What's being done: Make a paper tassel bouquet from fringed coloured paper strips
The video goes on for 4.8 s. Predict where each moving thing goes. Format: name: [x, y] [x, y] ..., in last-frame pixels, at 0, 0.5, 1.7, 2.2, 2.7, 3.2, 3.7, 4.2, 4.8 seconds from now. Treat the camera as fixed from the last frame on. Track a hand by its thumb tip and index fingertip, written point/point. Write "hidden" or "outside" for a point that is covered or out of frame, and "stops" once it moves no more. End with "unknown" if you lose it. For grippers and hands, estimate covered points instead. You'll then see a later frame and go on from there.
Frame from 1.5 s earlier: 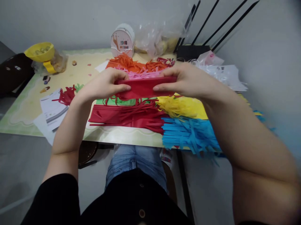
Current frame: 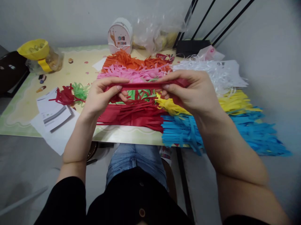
red fringed paper sheet: [142, 86] [141, 87] [142, 87] [139, 94] [141, 99] [138, 94] [141, 84] [119, 83] [131, 92]
left hand: [126, 86]/[124, 87] [131, 90]/[126, 87] [126, 93]/[129, 87] [123, 98]/[123, 100] [133, 96]/[135, 99] [137, 94]/[135, 90] [141, 81]/[141, 82] [116, 70]/[117, 78] [132, 77]/[130, 84]
right hand: [156, 88]/[156, 84] [153, 89]/[153, 82] [155, 89]/[153, 83] [155, 97]/[148, 99] [153, 107]/[146, 105] [138, 98]/[137, 98] [140, 86]/[138, 88] [181, 89]/[178, 88] [179, 88]/[175, 87]

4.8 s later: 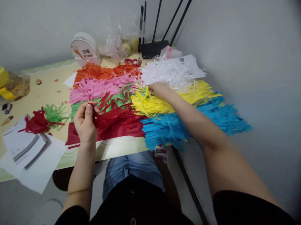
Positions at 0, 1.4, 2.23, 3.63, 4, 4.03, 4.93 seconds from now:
red fringed paper sheet: [96, 114] [89, 119] [95, 122] [88, 128] [92, 129] [94, 128] [89, 130]
yellow fringed paper stack: [167, 101] [167, 101] hidden [173, 100] stops
thin gold twist tie: hidden hidden hidden hidden [122, 108] [115, 113] [97, 118]
left hand: [91, 101]/[95, 105] [85, 109]/[89, 109] [90, 113]/[90, 112] [85, 121]/[88, 119] [100, 117]/[100, 116] [100, 118]/[101, 117] [97, 120]/[98, 121]
right hand: [151, 91]/[149, 90] [164, 93]/[159, 90] unknown

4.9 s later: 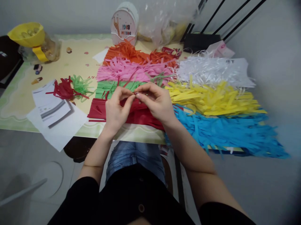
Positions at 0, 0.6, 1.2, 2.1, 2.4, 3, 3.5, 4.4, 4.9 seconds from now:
red fringed paper sheet: [135, 100] [135, 102] [132, 108] [53, 90] [59, 90] stops
green fringed paper sheet: hidden hidden hidden [124, 89] [124, 89] [124, 89] [124, 89] [137, 91] [137, 91]
left hand: [134, 96]/[133, 97] [137, 101]/[131, 100] [135, 102]/[132, 103] [70, 83]/[68, 88] [126, 97]/[131, 96] [124, 96]/[124, 97] [129, 99]/[130, 99] [129, 95]/[129, 96] [129, 99]/[131, 96]
right hand: [136, 95]/[135, 94] [134, 98]/[134, 97] [133, 102]/[131, 103] [139, 99]/[139, 98] [140, 103]/[139, 95] [141, 100]/[143, 98] [141, 100]/[142, 98] [138, 100]/[138, 94] [137, 100]/[136, 101]

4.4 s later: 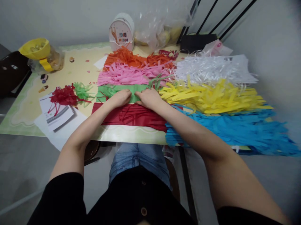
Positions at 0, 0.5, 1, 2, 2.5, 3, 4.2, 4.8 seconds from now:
left hand: [129, 98]/[129, 99] [129, 102]/[131, 98] [127, 101]/[129, 100] [128, 100]/[128, 101] [128, 100]/[128, 101] [128, 99]/[129, 100] [129, 98]/[131, 100] [127, 94]/[130, 93]
right hand: [137, 102]/[137, 96] [136, 102]/[136, 103] [135, 102]/[134, 99] [135, 100]/[134, 100] [136, 100]/[135, 102] [136, 99]/[135, 100] [138, 98]/[136, 100] [133, 99]/[132, 98]

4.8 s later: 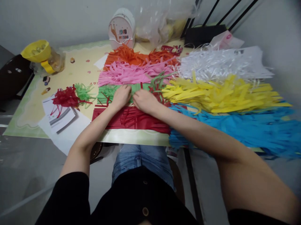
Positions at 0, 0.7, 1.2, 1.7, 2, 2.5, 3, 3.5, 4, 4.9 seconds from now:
green fringed paper sheet: [134, 91] [139, 27] [136, 39] [138, 80] [153, 57] [156, 76] [149, 87] [151, 94] [152, 92] [152, 87]
left hand: [128, 94]/[131, 92] [127, 16]/[133, 10] [117, 68]/[116, 64] [122, 87]/[124, 84] [114, 83]/[116, 77] [139, 82]/[136, 84] [128, 93]/[132, 91] [139, 101]/[138, 82] [140, 95]/[131, 98] [131, 88]/[136, 88]
right hand: [134, 99]/[133, 98] [125, 103]/[125, 99] [141, 98]/[137, 96] [148, 78]/[147, 76] [179, 50]/[175, 49] [174, 73]/[181, 68] [173, 83]/[165, 88] [173, 92]/[157, 98] [157, 93]/[169, 91] [169, 85]/[164, 82]

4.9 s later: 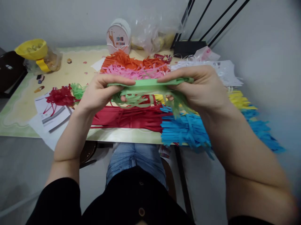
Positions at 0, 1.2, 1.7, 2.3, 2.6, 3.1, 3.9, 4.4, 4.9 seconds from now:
green fringed paper sheet: [146, 86] [147, 85] [144, 89] [143, 89] [142, 91] [143, 104] [137, 97] [127, 93] [133, 108]
left hand: [128, 86]/[132, 87] [125, 81]/[132, 84] [133, 89]/[116, 100] [129, 92]/[132, 87] [128, 97]/[129, 97] [139, 108]/[139, 108] [133, 91]/[134, 90] [109, 81]/[110, 85] [130, 92]/[125, 93]
right hand: [160, 85]/[156, 82] [160, 83]/[161, 80] [152, 89]/[154, 83] [154, 89]/[152, 86] [154, 92]/[152, 92] [152, 111]/[145, 115] [134, 93]/[133, 94] [170, 95]/[166, 95] [187, 106]/[187, 106]

